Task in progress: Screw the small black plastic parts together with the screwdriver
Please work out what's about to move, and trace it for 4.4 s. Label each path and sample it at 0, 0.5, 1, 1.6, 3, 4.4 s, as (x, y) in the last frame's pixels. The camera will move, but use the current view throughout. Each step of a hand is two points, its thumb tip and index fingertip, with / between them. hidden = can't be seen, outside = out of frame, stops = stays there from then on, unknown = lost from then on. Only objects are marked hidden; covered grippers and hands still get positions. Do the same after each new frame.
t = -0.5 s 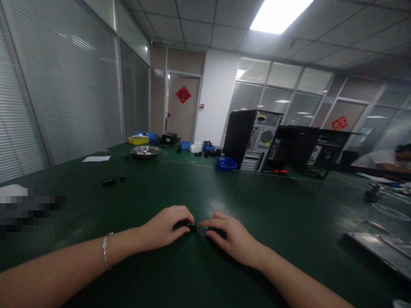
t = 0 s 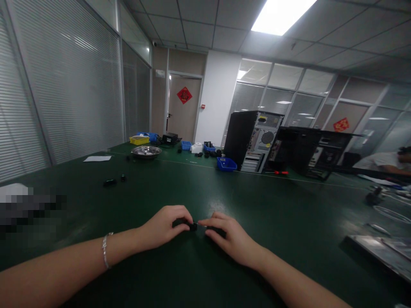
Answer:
green-handled screwdriver: (216, 230) (218, 222) (231, 214) (233, 222) hidden (235, 222)
black plastic housing: (186, 224) (190, 226) (187, 228) (187, 229) (187, 232) (188, 233)
tiny green circuit board piece: hidden hidden (226, 229) (223, 225) (225, 203) (205, 220)
left hand: (189, 229)/(193, 226) (191, 230)/(199, 211) (190, 234)/(198, 220) (189, 236)/(197, 228) (190, 241)/(197, 233) (191, 233)/(195, 227)
right hand: (208, 233)/(198, 225) (212, 224)/(203, 213) (222, 213)/(216, 206) (229, 225)/(222, 224) (228, 206)/(225, 195) (207, 223)/(202, 214)

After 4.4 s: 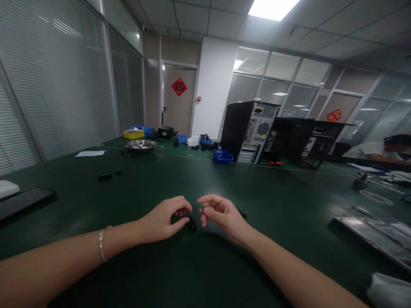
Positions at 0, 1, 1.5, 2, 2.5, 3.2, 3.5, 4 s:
tiny green circuit board piece: (202, 208) (193, 219) (192, 219) (192, 219) (194, 221) hidden hidden hidden
left hand: (188, 221)/(193, 216) (196, 236)/(194, 216) stops
right hand: (205, 211)/(200, 203) (193, 226)/(194, 218) (194, 227)/(193, 218) (196, 228)/(193, 220) (200, 228)/(195, 222) (197, 228)/(193, 222) (197, 225)/(192, 222) (196, 225)/(193, 222)

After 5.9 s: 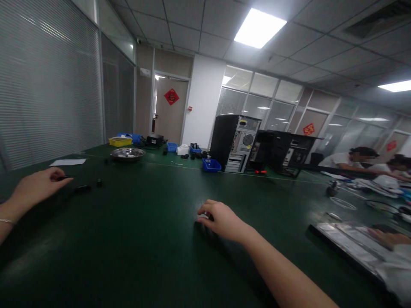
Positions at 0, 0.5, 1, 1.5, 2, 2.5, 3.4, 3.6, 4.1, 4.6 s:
green-handled screwdriver: (212, 217) (212, 217) (211, 212) (200, 215) (192, 223) (191, 225) stops
black plastic housing: (82, 188) (82, 188) (113, 184) (166, 234) (167, 228) (165, 225) (163, 225) (163, 227) (166, 226) (167, 225)
left hand: (72, 177)/(63, 176) (77, 174)/(69, 176) (122, 189)/(121, 187) (174, 245)/(176, 233) (174, 233)/(173, 227) stops
right hand: (200, 219)/(197, 215) (199, 221)/(196, 218) (206, 216)/(202, 204) (196, 214)/(186, 210) (187, 225)/(180, 221) (185, 226)/(176, 227) (184, 228)/(178, 228) (189, 229)/(181, 225) (185, 229)/(181, 232) (183, 229)/(176, 230)

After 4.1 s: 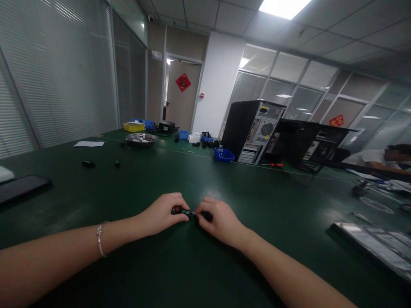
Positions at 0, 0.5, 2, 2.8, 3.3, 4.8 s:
green-handled screwdriver: (205, 216) (207, 214) (212, 210) (210, 214) (206, 214) (203, 213)
left hand: (189, 219)/(190, 214) (189, 218)/(190, 214) (179, 210)/(190, 213) (184, 217)/(182, 214) stops
right hand: (199, 216)/(196, 218) (198, 216)/(190, 216) (202, 208)/(197, 209) (205, 217)/(200, 214) (201, 216)/(199, 217) (193, 213)/(185, 213)

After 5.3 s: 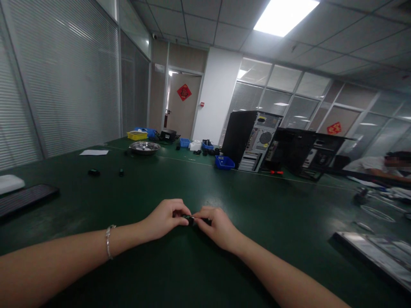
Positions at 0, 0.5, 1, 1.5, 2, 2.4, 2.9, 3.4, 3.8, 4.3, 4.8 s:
green-handled screwdriver: (206, 221) (212, 217) (219, 204) (219, 207) (217, 211) (213, 220) (212, 221) (214, 224) (211, 227) (208, 226) (208, 226)
black plastic housing: (186, 218) (183, 219) (182, 221) (185, 224) (186, 228) (183, 221) (184, 222) (185, 220) (184, 219) (181, 216) (182, 215)
left hand: (188, 224)/(191, 221) (191, 228)/(188, 218) (184, 227)/(192, 223) (186, 227)/(186, 226) (184, 228)/(185, 228) (184, 226)/(180, 224) (184, 226)/(180, 224) (186, 225)/(188, 223) (186, 225)/(188, 219) stops
right hand: (195, 221)/(188, 222) (203, 217)/(197, 217) (211, 200)/(208, 197) (211, 206)/(206, 203) (209, 212)/(204, 208) (206, 224)/(199, 220) (205, 224)/(200, 222) (207, 231)/(196, 220) (204, 232)/(192, 222) (200, 226)/(189, 215) (199, 226)/(188, 215)

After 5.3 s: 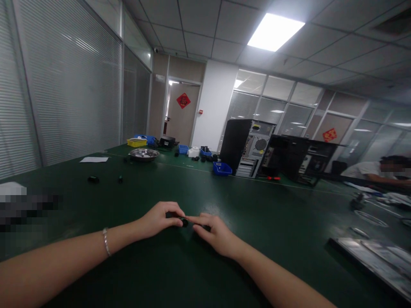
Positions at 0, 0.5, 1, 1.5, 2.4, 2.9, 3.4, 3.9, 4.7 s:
green-handled screwdriver: (204, 227) (204, 230) (204, 227) (213, 221) (208, 226) (206, 227) (205, 229) stops
left hand: (184, 224)/(186, 221) (184, 226)/(186, 223) (184, 224)/(185, 222) (180, 219)/(183, 209) (174, 226)/(182, 228) (179, 230)/(177, 227) (181, 229)/(179, 230) (181, 229)/(181, 227) (183, 226)/(187, 224)
right hand: (195, 228)/(185, 218) (196, 231)/(186, 220) (194, 228)/(184, 217) (203, 221)/(195, 210) (200, 227)/(191, 218) (198, 230)/(189, 222) (199, 231)/(189, 224) (196, 233)/(187, 226) (196, 232)/(186, 225)

